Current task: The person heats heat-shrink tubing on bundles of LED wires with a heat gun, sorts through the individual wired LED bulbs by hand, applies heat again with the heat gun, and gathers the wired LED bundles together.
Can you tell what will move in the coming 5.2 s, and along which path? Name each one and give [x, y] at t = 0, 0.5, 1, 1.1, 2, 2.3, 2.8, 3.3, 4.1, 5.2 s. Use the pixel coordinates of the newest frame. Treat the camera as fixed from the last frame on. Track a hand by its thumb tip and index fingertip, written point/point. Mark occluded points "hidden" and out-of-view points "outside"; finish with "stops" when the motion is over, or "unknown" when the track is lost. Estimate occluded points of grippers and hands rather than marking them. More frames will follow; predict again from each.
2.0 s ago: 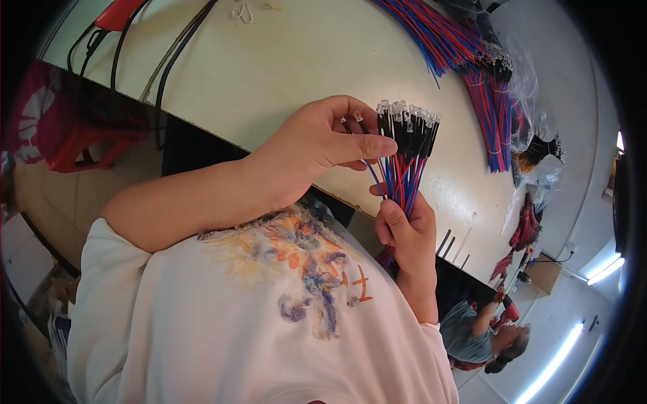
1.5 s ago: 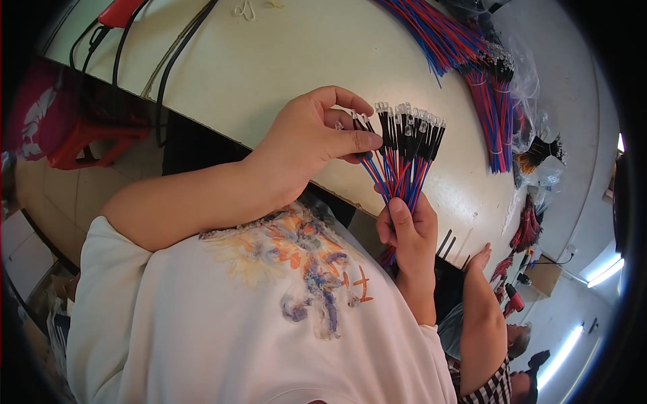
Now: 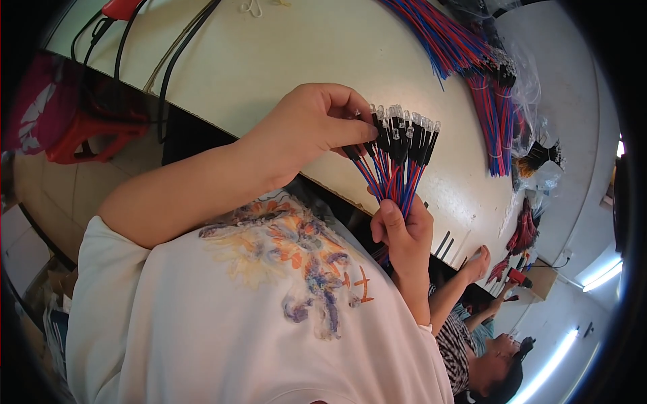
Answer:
small bundle of red and blue LED wires: [396, 174] [397, 176] [394, 177] [390, 178] [384, 178] [387, 179] [384, 180] [382, 181] [385, 179] [380, 180]
left hand: [376, 132]/[376, 129] [387, 136]/[381, 135] [383, 136]/[381, 122] [382, 142]/[379, 132] [373, 151]/[371, 146] [376, 159]/[369, 150] [375, 163]/[367, 150] [368, 150]/[364, 143] [369, 147]/[371, 117] [365, 135]/[363, 125]
right hand: [388, 195]/[374, 189] [397, 196]/[372, 192] [399, 197]/[376, 190] [395, 199]/[375, 196] [382, 201]/[370, 188] [383, 202]/[376, 184] [374, 203]/[369, 187] [391, 197]/[371, 188] [394, 195]/[376, 186] [388, 198]/[373, 186]

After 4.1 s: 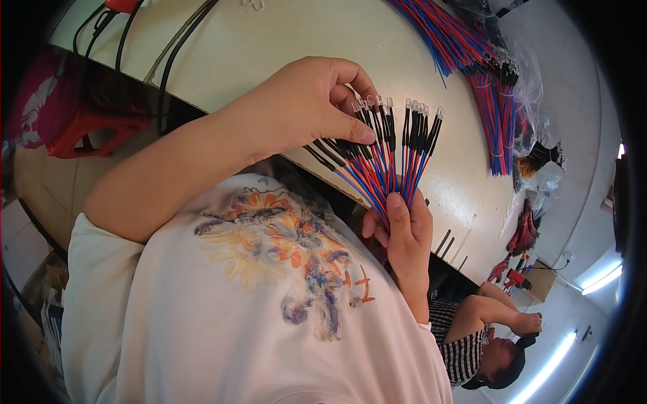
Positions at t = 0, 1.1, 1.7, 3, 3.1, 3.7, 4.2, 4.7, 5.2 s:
small bundle of red and blue LED wires: [386, 174] [381, 175] [380, 175] [380, 177] [380, 177] [371, 182] [384, 178] [376, 175] [377, 176]
left hand: [370, 140]/[372, 110] [367, 128]/[364, 118] [367, 133]/[368, 127] [364, 147]/[366, 131] [361, 146]/[364, 130] [336, 148]/[342, 133] [356, 139]/[356, 127] [366, 141]/[371, 136] [358, 134]/[342, 125]
right hand: [395, 191]/[377, 181] [389, 193]/[374, 181] [388, 193]/[375, 182] [389, 190]/[375, 184] [389, 190]/[375, 185] [381, 195]/[371, 197] [395, 188]/[384, 179] [381, 187]/[378, 172] [386, 185]/[383, 183]

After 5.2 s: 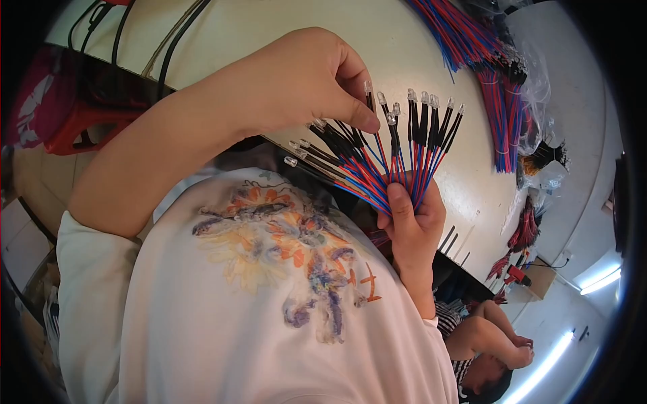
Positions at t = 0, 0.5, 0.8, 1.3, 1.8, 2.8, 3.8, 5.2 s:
small bundle of red and blue LED wires: [386, 172] [386, 172] [379, 176] [383, 175] [384, 178] [371, 181] [369, 178] [353, 189]
left hand: [370, 129]/[353, 119] [375, 120]/[362, 109] [377, 135]/[384, 106] [373, 141]/[364, 126] [379, 137]/[371, 129] [378, 147]/[374, 137] [379, 132]/[378, 127] [384, 142]/[379, 136]
right hand: [395, 181]/[392, 179] [396, 181]/[392, 180] [387, 185]/[379, 179] [399, 180]/[388, 174] [399, 184]/[386, 176] [398, 185]/[367, 178] [394, 185]/[370, 170] [381, 196]/[354, 190]

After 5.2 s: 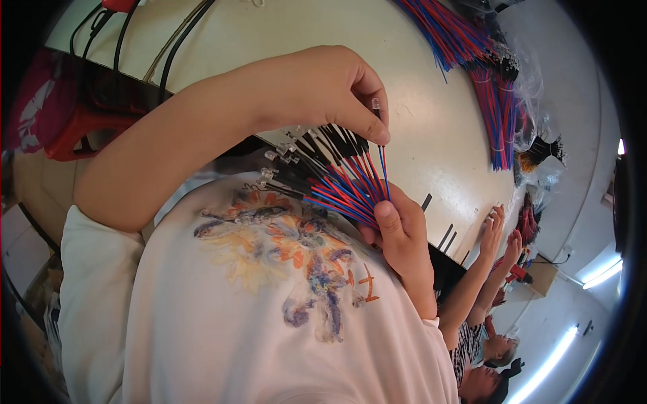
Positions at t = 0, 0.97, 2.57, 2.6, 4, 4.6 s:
small bundle of red and blue LED wires: [352, 188] [385, 164] [385, 158] [384, 158] [376, 166] [372, 181]
red heat gun: [119, 4] outside [167, 169] [170, 170] [232, 49] [274, 46]
right hand: [379, 193]/[353, 189] [410, 172]/[381, 178] [396, 168]/[377, 175] [395, 167]/[377, 175] [385, 177]/[375, 192] [382, 196]/[362, 203]

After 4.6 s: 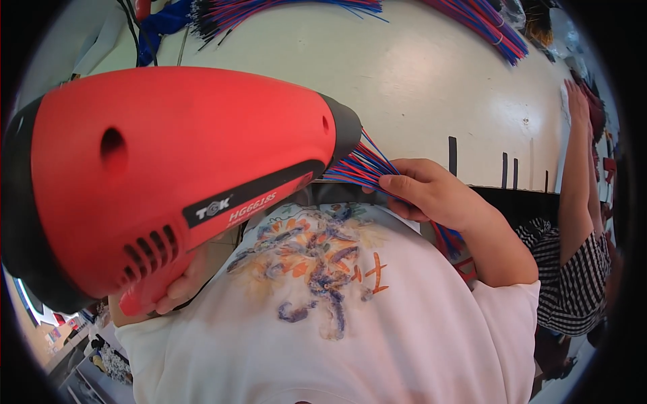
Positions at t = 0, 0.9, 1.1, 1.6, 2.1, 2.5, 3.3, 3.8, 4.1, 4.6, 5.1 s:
small bundle of red and blue LED wires: [368, 170] [397, 100] [389, 100] [393, 109] [393, 109] [389, 113] [379, 146] [397, 163] [373, 156] hidden hidden
red heat gun: [172, 167] [200, 124] [183, 82] [200, 46] [209, 18] [230, 15] [153, 214] [200, 179] [148, 108] [83, 104] [133, 55]
large bundle of red and blue LED wires: [283, 5] [283, 5] [283, 5] [283, 5] [283, 5] [283, 5] [283, 5] [283, 5] [283, 5] outside [282, 23]
left hand: [133, 204]/[210, 218] [154, 229]/[227, 204] [117, 175]/[215, 168] [120, 117]/[210, 136] [132, 45]/[230, 88] [180, 8]/[262, 54] [139, 302]/[194, 240] [172, 276]/[227, 249] [135, 231]/[185, 195] [99, 140]/[74, 148] [140, 95]/[112, 96]
right hand: [383, 178]/[373, 193] [414, 111]/[388, 68] [406, 119]/[385, 73] [390, 145]/[376, 116] [383, 145]/[374, 111] [400, 137]/[399, 90] [415, 189]/[409, 146] [418, 194]/[394, 183] [408, 192]/[390, 180] outside [320, 36]/[301, 6]

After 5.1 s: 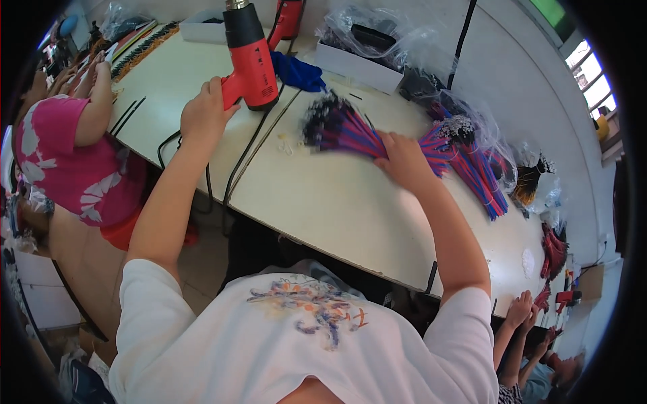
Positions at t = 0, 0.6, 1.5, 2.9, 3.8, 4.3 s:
red heat gun: [251, 69] [272, 69] stops
large bundle of red and blue LED wires: [369, 139] [372, 207] [390, 223] [460, 191] [456, 174] [441, 164]
left hand: [236, 105]/[219, 83] [262, 107]/[256, 79] [314, 165]/[312, 148] [334, 225]/[346, 188] [450, 209]/[481, 159] [450, 201]/[459, 146]
right hand: [381, 161]/[381, 132] [392, 229]/[397, 202] [398, 244]/[412, 224] [426, 221]/[436, 209] [418, 206]/[420, 180] [405, 199]/[407, 164]

